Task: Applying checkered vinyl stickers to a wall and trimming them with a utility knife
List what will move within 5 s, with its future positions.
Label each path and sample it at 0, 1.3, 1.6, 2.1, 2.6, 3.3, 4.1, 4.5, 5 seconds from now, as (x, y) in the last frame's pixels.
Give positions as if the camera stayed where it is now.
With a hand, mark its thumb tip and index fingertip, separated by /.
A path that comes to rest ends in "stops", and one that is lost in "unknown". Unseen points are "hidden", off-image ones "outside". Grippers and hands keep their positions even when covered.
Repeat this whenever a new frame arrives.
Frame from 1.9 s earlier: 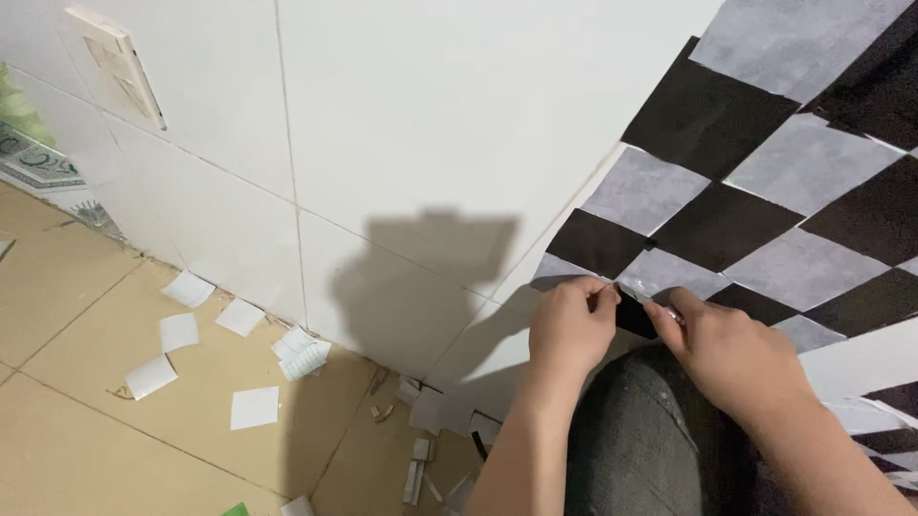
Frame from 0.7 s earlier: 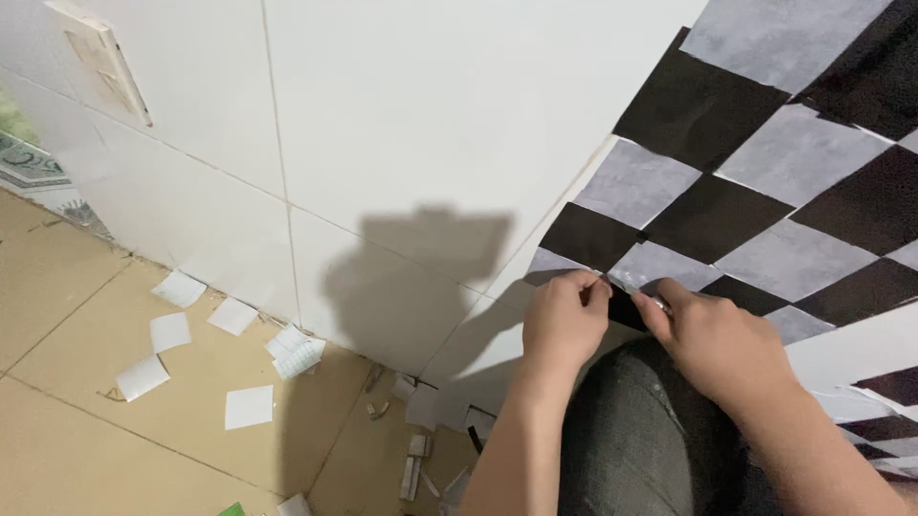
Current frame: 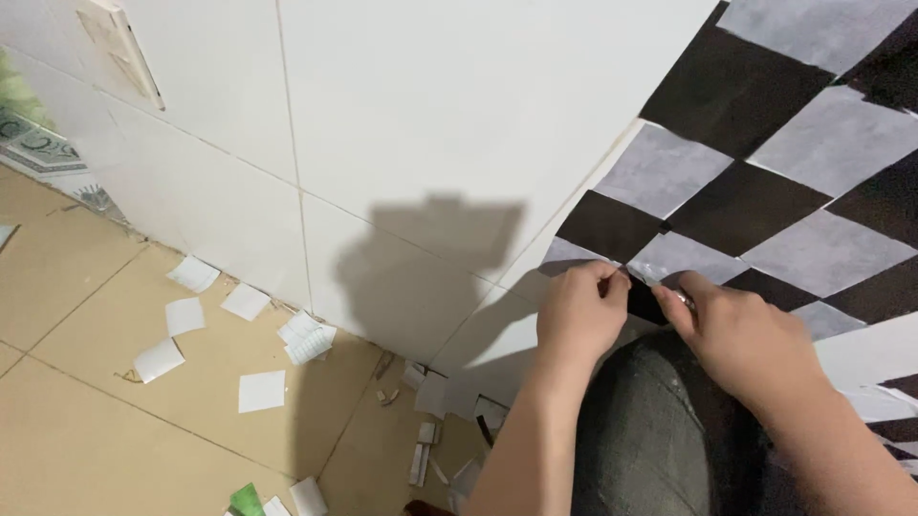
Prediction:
silver utility knife: (667, 291) (667, 291) (671, 290) (690, 318) (671, 304) (657, 313) outside outside outside
left hand: (621, 277)/(625, 291) (620, 277)/(620, 293) (618, 278)/(619, 295) (615, 284)/(631, 286) (612, 284)/(631, 280) (555, 325)/(572, 348) (714, 402)/(710, 416) outside outside
right hand: (659, 304)/(685, 302) (658, 303)/(684, 303) (659, 304)/(684, 305) (668, 336)/(673, 311) (670, 323)/(643, 254) (659, 337)/(633, 261) outside outside outside

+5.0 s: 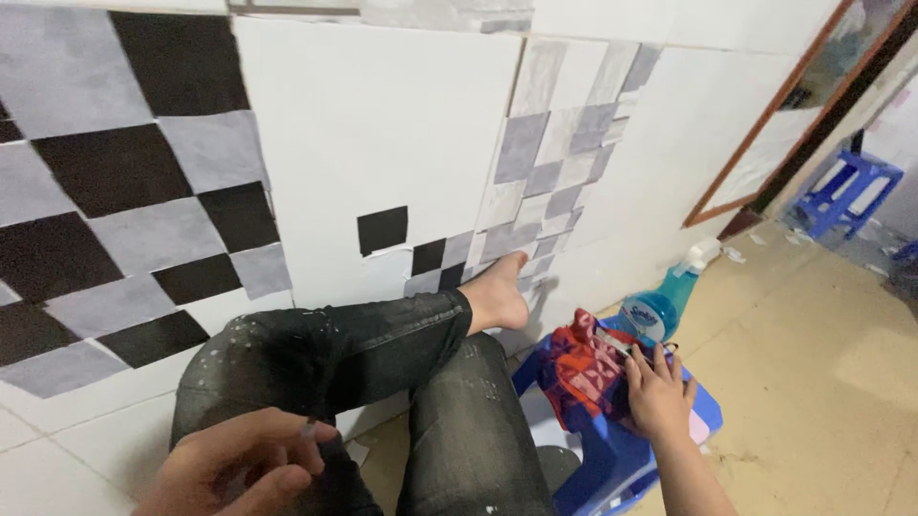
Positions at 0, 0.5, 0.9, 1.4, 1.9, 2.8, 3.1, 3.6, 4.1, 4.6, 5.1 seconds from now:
silver utility knife: (631, 354) (604, 399) (604, 399) (604, 399) (604, 399) hidden hidden hidden hidden hidden hidden
small grey vinyl sticker strip: (308, 429) (367, 465) outside outside (369, 430) (344, 405) (246, 400) (63, 424) (28, 411) (16, 401) (26, 393)
thin black vinyl sticker strip: hidden hidden (425, 505) (463, 458) (489, 428) (491, 438) (383, 437) (191, 403) (81, 383) (118, 368) (112, 376)
left hand: (306, 468)/(325, 431) (356, 471)/(377, 487) outside outside outside/(387, 432) outside/(374, 415) outside/(268, 407) (107, 485)/(96, 423) (79, 446)/(48, 411) (61, 424)/(31, 401) (72, 418)/(37, 393)
right hand: (627, 362)/(634, 343) (510, 419)/(451, 392) (458, 437)/(446, 463) (479, 418)/(479, 453) (498, 408)/(486, 430) (499, 440)/(478, 430) (423, 451)/(389, 418) (195, 397)/(193, 389) (97, 394)/(88, 380) (115, 358)/(119, 354) (112, 366)/(115, 361)

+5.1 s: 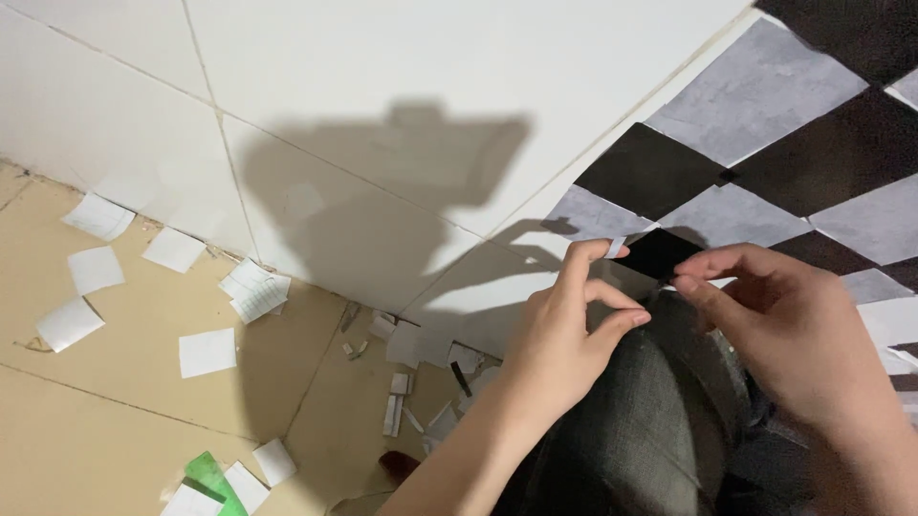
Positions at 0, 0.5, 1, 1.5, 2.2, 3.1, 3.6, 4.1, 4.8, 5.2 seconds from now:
small grey vinyl sticker strip: (615, 248) (588, 221) (580, 223) (581, 222) (569, 231) hidden hidden hidden outside outside
thin black vinyl sticker strip: (663, 287) (647, 247) (641, 236) (637, 234) (635, 238) hidden hidden hidden hidden hidden
left hand: (644, 316)/(621, 256) (632, 265)/(587, 235) (617, 256)/(579, 239) (615, 254)/(578, 234) (609, 257)/(565, 242) unknown
right hand: (682, 283)/(676, 275) (680, 243)/(675, 238) (677, 233)/(675, 228) (671, 235)/(674, 224) (654, 237)/(699, 225) unknown

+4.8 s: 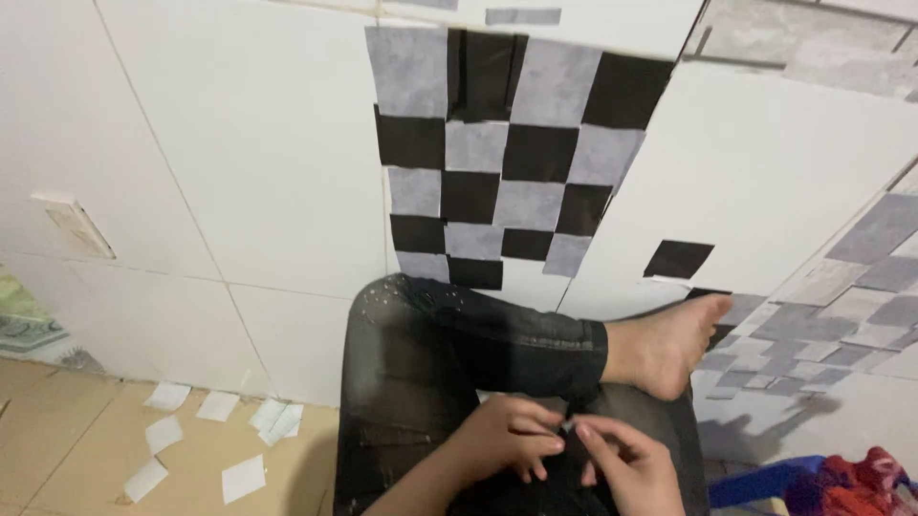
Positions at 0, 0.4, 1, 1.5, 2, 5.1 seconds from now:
small grey vinyl sticker strip: (567, 426) (563, 433) (557, 442) (554, 448) (555, 448) (659, 8)
left hand: (559, 446)/(563, 429) (557, 442)/(558, 441) (547, 439)/(547, 450) stops
right hand: (581, 432)/(572, 424) (581, 441)/(577, 472) (569, 449)/(566, 447) (566, 454)/(565, 453) (567, 453)/(565, 454) (892, 96)/(892, 148)

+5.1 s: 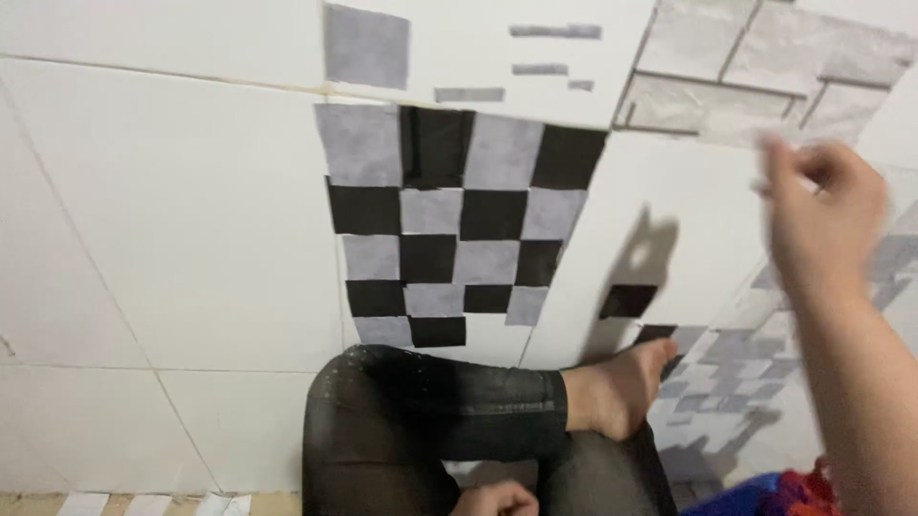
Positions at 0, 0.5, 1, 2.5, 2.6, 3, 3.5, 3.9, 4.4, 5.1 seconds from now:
silver utility knife: hidden hidden outside outside outside (798, 438) (605, 265) (591, 239) (587, 232) (578, 235)

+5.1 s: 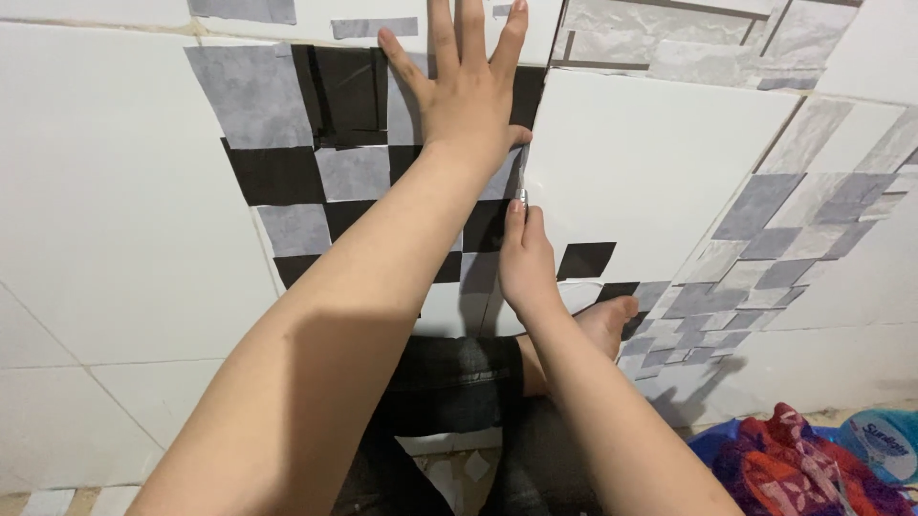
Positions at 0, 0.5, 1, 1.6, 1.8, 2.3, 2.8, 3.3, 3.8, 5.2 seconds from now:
silver utility knife: (522, 198) (522, 200) (521, 206) (536, 249) (536, 251) (518, 203) (514, 212) (504, 252) (517, 208) (511, 226)
left hand: (524, 139)/(520, 2) (522, 144)/(518, 2) (526, 142)/(519, 1) (528, 139)/outside (528, 136)/(520, 0) (542, 133)/outside (534, 145)/outside (536, 144)/outside (525, 93)/outside (525, 109)/(529, 2)
right hand: (518, 205)/(511, 232) (517, 207)/(514, 232) (518, 214)/(511, 237) (532, 256)/(521, 271) (532, 262)/(522, 275) (516, 212)/(511, 239) (508, 222)/(502, 246) (501, 260)/(497, 280) (510, 217)/(507, 240) (502, 233)/(504, 246)

